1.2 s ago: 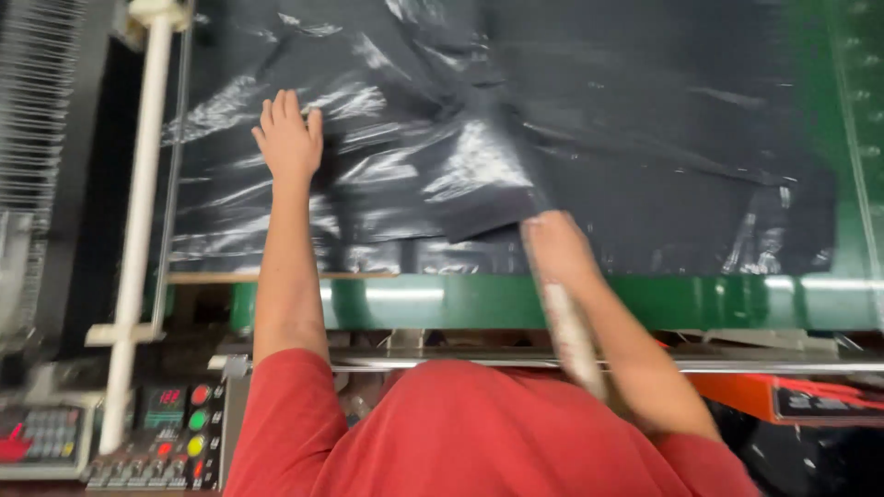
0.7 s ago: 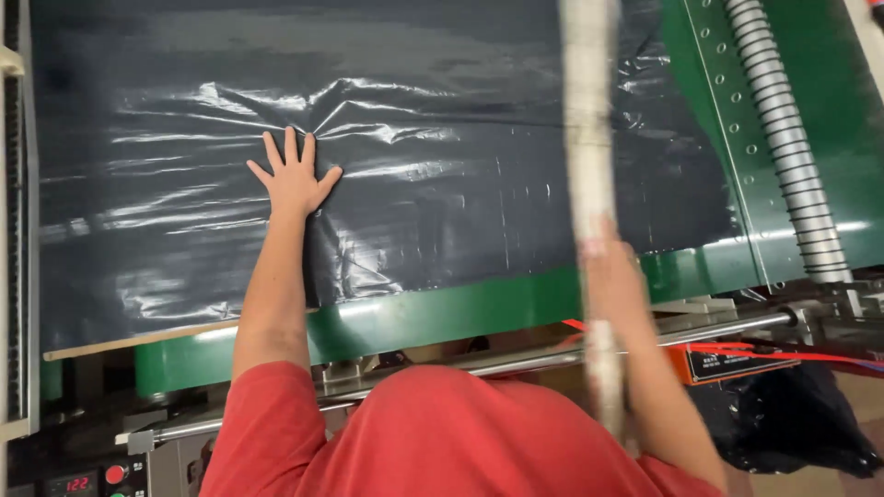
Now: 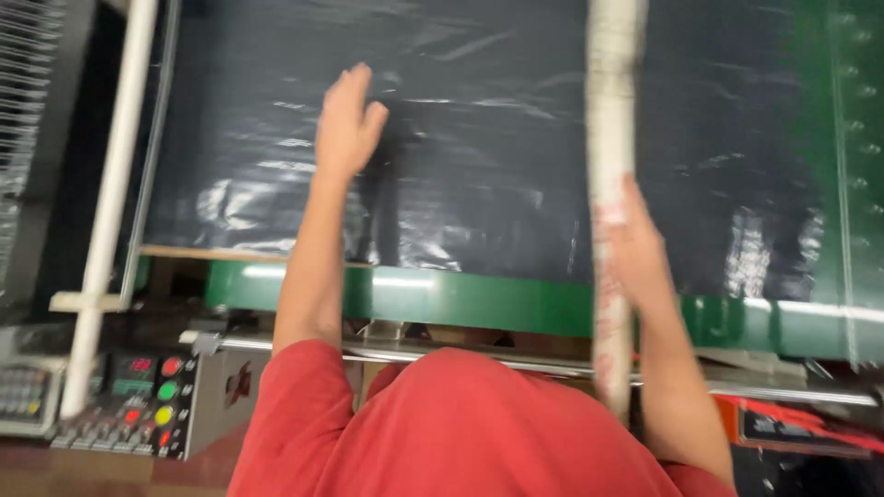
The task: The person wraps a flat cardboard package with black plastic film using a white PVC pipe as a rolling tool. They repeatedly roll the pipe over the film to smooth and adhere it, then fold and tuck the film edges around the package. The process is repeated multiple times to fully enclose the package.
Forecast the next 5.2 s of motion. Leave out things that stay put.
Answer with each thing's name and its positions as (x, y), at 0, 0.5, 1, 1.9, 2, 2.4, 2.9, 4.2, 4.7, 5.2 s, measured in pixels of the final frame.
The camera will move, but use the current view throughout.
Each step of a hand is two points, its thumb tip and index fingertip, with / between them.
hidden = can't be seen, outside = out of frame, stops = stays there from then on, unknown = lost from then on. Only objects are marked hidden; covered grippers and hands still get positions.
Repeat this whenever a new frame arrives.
long white pipe: (610, 186) (601, 252) (669, 195) (303, 148) (365, 137) (812, 283) (721, 248) (819, 269) (738, 223) (353, 150)
black plastic sheet: hidden (409, 115) (465, 140) (548, 139) (548, 139) hidden hidden hidden hidden hidden
black plastic sheet: hidden hidden hidden (298, 76) (300, 123) (466, 126) (448, 136) hidden hidden hidden
black plastic sheet: hidden hidden hidden hidden hidden hidden hidden (475, 132) (482, 130) (519, 132)
left hand: (374, 108)/(363, 73) (325, 86)/(311, 60) (418, 124)/(393, 93) (90, 68)/(92, 44) (166, 37)/(178, 24) (427, 113)/(399, 81) (520, 228)/(524, 227) (441, 105)/(410, 71) (445, 116)/(418, 80) (120, 57)/(137, 38)
right hand: (607, 226)/(630, 184) (595, 247)/(590, 243) (658, 290)/(670, 259) (413, 246)/(403, 228) (455, 249)/(433, 208) (790, 334)/(819, 304) (718, 319)/(728, 281) (777, 320)/(806, 292) (729, 255)/(746, 233) (435, 252)/(432, 223)

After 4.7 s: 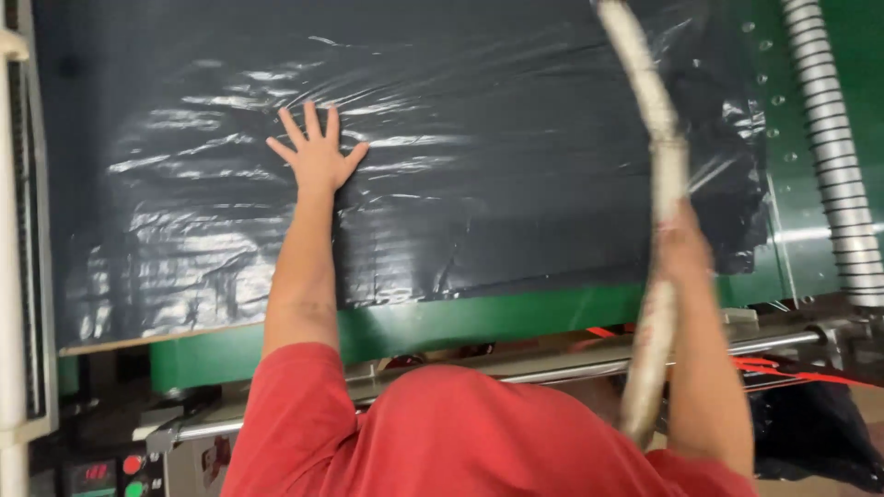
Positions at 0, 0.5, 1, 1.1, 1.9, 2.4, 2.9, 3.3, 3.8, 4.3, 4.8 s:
long white pipe: (670, 193) (269, 213) (699, 233) (730, 227) (680, 163) (318, 227) (712, 195) (637, 180) (185, 289) (678, 205) (604, 192)
black plastic sheet: (407, 152) (440, 161) hidden hidden hidden hidden hidden hidden hidden hidden hidden
black plastic sheet: hidden (141, 261) (403, 154) (402, 167) (400, 160) (621, 163) hidden hidden hidden hidden hidden
black plastic sheet: hidden hidden hidden hidden hidden (329, 167) (389, 159) (393, 162) (432, 189) hidden hidden
black plastic sheet: hidden hidden hidden hidden hidden hidden hidden hidden (107, 195) (380, 142) (404, 151)
left hand: (368, 141)/(332, 107) outside (316, 140)/(286, 113) (342, 147)/(311, 119) (372, 185)/(351, 154) (74, 174)/(90, 157) (322, 150)/(286, 122) (323, 154)/(284, 126) (5, 247)/(1, 220) (309, 150)/(280, 128) (374, 164)/(344, 132)
right hand: (667, 225)/(679, 201) (381, 300)/(373, 266) (688, 265)/(701, 231) (710, 270)/(728, 239) (665, 191)/(686, 159) (407, 290)/(403, 278) (706, 221)/(718, 194) (638, 219)/(651, 191) (322, 348)/(300, 309) (663, 256)/(681, 222) (611, 230)/(614, 205)

